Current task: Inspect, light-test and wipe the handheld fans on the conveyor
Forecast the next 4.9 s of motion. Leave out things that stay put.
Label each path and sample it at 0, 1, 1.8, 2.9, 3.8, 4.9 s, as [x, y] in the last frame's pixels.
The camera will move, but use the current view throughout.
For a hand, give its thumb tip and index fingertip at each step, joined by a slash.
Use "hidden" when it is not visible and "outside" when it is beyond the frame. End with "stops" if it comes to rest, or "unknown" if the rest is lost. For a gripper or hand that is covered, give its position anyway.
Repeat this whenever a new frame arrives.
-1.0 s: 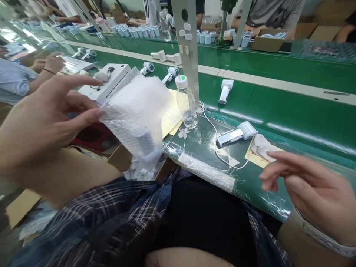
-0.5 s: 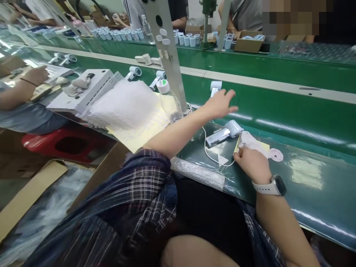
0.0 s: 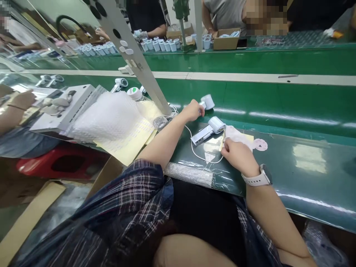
light blue handheld fan: [209, 131] [183, 108] [184, 118] [176, 119] [192, 132] [184, 133]
light blue handheld fan: [206, 104] [106, 107] [149, 111] [147, 113] [180, 117] [155, 128]
white charging cable: [199, 156] [188, 159] [187, 160] [195, 162] [195, 155] [195, 155]
left hand: [200, 115]/[203, 114] [176, 108]/[200, 112] [165, 112]/[196, 126] [158, 116]/[191, 124] [183, 135]/[211, 138] [141, 135]/[144, 137]
right hand: [225, 148]/[224, 150] [190, 147]/[193, 152] [192, 146]/[195, 153] [202, 144]/[203, 154] [207, 144]/[212, 131] [208, 143]/[212, 137]

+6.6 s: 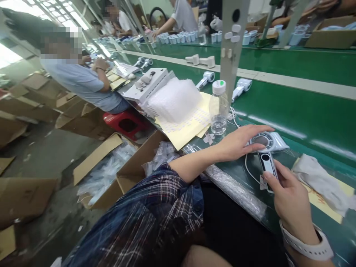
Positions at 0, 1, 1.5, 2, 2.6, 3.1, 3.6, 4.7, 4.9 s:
light blue handheld fan: [276, 142] [276, 142] [276, 142] [276, 142] [276, 142] [276, 142] [276, 142] [262, 139] [260, 136]
light blue handheld fan: [265, 156] [286, 147] [314, 152] [277, 145] [257, 136] [233, 149] hidden hidden hidden
light blue handheld fan: [241, 88] [241, 88] [241, 88] [241, 88] [241, 88] [241, 88] [241, 88] [264, 120] [267, 118]
bubble wrap bag: hidden hidden [250, 118] [242, 120] [246, 114] [222, 129] hidden hidden hidden
right hand: [262, 169]/[265, 158] [290, 164]/[286, 157] [318, 165]/[304, 161] [273, 167]/[276, 155] [261, 164]/[264, 166] outside/[342, 227] [295, 166]/[291, 170] [283, 171]/[289, 176] [284, 167]/[286, 159]

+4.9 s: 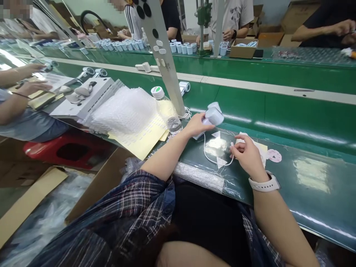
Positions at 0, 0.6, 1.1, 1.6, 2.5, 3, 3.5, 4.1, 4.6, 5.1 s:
light blue handheld fan: [214, 128] [199, 119] [195, 117] [198, 117] [204, 116] [216, 117] [217, 119] [220, 120] stops
light blue handheld fan: [214, 113] [209, 103] [207, 110] [208, 112] [207, 110] [251, 130] [236, 128] [234, 129] [236, 130] [238, 130]
right hand: [230, 147]/[232, 141] [225, 146]/[228, 144] [224, 147]/[226, 146] [216, 148]/[222, 154] [228, 141]/[228, 137] [236, 141]/[243, 135] [230, 145]/[233, 134] [229, 145]/[235, 129] [231, 145]/[234, 134] [236, 141]/[240, 137]

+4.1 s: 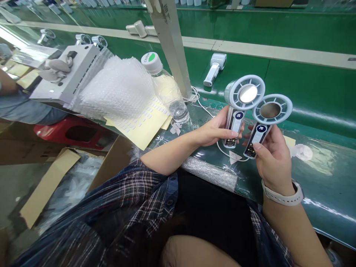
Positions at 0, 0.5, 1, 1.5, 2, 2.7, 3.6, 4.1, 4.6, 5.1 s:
light blue handheld fan: [241, 106] [240, 106] [240, 105] [240, 108] [240, 122] [247, 137] [239, 127] [233, 113] [241, 111] [239, 113]
light blue handheld fan: [267, 122] [270, 124] [278, 124] [275, 125] [261, 131] [262, 148] [263, 135] [263, 124] [287, 128] [281, 130]
white wiping cloth: [279, 147] [279, 147] [279, 147] [279, 147] [279, 147] [286, 140] [298, 127] [284, 132] stops
left hand: [244, 136]/[240, 114] [243, 135]/[238, 114] [247, 125]/[238, 113] [246, 124]/[240, 114] [230, 110]/[247, 134] [235, 123]/[240, 153] [225, 117]/[235, 147] [236, 127]/[242, 120] [240, 138]/[249, 113] [239, 115]/[241, 114]
right hand: [250, 141]/[259, 119] [251, 140]/[257, 125] [262, 136]/[266, 130] [260, 137]/[266, 131] unknown

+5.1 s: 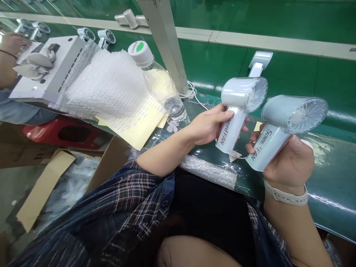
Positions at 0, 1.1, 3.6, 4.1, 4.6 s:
light blue handheld fan: [239, 109] [246, 129] [199, 117] [201, 106] [230, 152]
left hand: [239, 110]/[241, 110] [244, 139]/[249, 123] [198, 141]/[185, 88] [205, 112]/[196, 64] [237, 178]/[241, 93]

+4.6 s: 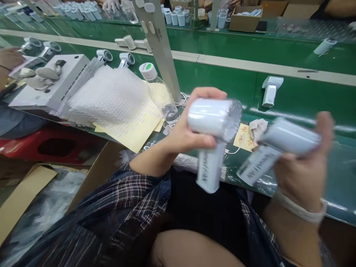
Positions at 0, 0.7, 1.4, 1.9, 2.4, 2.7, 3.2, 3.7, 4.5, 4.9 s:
light blue handheld fan: [213, 133] [333, 160] hidden hidden hidden hidden hidden hidden hidden hidden
light blue handheld fan: [271, 90] [271, 90] [246, 82] [188, 102] [189, 103] [188, 101] [189, 100] [207, 111] [228, 119] [226, 121]
white charging cable: [233, 152] [233, 152] [233, 152] [217, 149] [202, 156] [204, 156] [203, 159] [200, 122] stops
left hand: [217, 145]/[218, 97] [241, 171]/[247, 151] [226, 121]/[229, 122] [220, 115]/[217, 114] [221, 127]/[217, 111] [218, 123]/[214, 110] [228, 127]/[216, 115] [226, 136]/[229, 125] [235, 149]/[231, 136] [233, 151]/[232, 134]

